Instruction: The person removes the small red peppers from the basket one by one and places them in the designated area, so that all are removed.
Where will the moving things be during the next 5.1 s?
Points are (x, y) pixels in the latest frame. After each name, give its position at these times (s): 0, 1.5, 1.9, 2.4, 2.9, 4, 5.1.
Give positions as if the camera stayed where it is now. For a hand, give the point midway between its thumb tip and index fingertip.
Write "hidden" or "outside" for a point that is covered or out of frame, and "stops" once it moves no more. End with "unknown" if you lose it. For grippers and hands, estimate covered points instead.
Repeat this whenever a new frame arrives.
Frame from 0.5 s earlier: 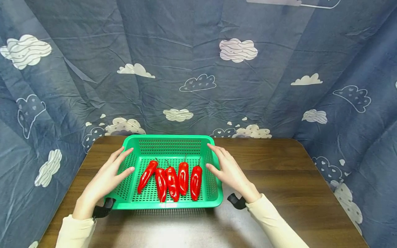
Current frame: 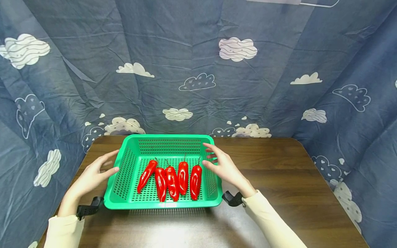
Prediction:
red pepper: (183, 178) (183, 178) (183, 178) (183, 178) (183, 178) (180, 175) (181, 168)
left hand: (126, 158) (135, 159) stops
right hand: (208, 152) (193, 152) (190, 153) (187, 159) (185, 164) (181, 165) (184, 157)

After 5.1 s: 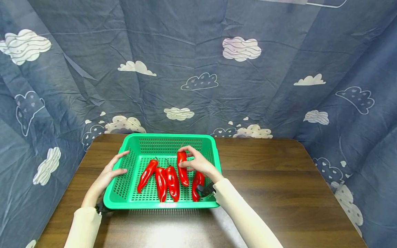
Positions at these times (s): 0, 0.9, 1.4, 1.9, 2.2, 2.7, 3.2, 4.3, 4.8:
red pepper: (182, 169) (194, 165) (204, 163) (214, 161) (219, 162) (226, 163) (229, 168) (229, 172) (226, 170)
right hand: (185, 157) (196, 153) (207, 150) (218, 149) (223, 149) (231, 152) (235, 157) (232, 161) (232, 162)

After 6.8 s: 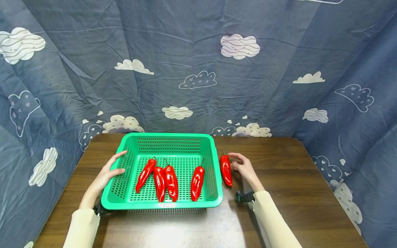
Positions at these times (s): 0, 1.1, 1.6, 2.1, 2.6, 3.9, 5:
red pepper: (197, 183) (197, 183) (197, 183) (197, 183) (197, 183) (195, 181) (190, 178)
right hand: (236, 159) (222, 147) (207, 150) (200, 156) (195, 160) (193, 172) (191, 165)

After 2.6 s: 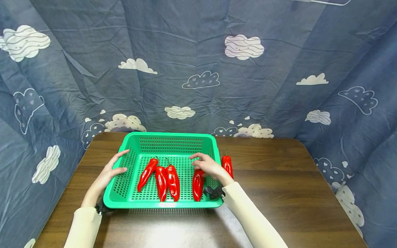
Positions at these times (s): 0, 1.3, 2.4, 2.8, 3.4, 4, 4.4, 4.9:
red pepper: (198, 184) (197, 181) (192, 178) (191, 175) (192, 173) (200, 170) (204, 168) (211, 166)
right hand: (197, 160) (195, 173) (193, 165) (192, 162) (194, 160) (202, 155) (208, 153) (216, 152)

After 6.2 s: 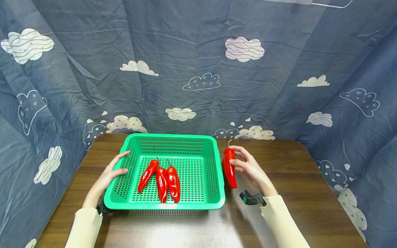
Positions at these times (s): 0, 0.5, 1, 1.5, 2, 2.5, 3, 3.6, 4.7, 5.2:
red pepper: (230, 168) (237, 169) (240, 171) stops
right hand: (235, 154) (240, 155) (244, 158) (245, 160) (244, 161) (243, 161) (244, 160) (247, 156) (229, 149) (219, 147)

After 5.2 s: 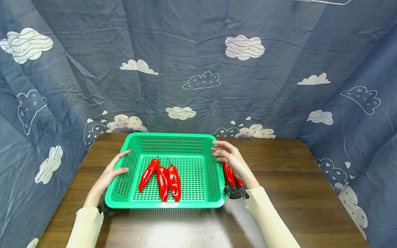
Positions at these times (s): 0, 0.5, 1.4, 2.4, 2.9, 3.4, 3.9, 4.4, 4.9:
right hand: (220, 146) (211, 147) (195, 150) (183, 158) (178, 163) (177, 168) (177, 171) (178, 171) (177, 165)

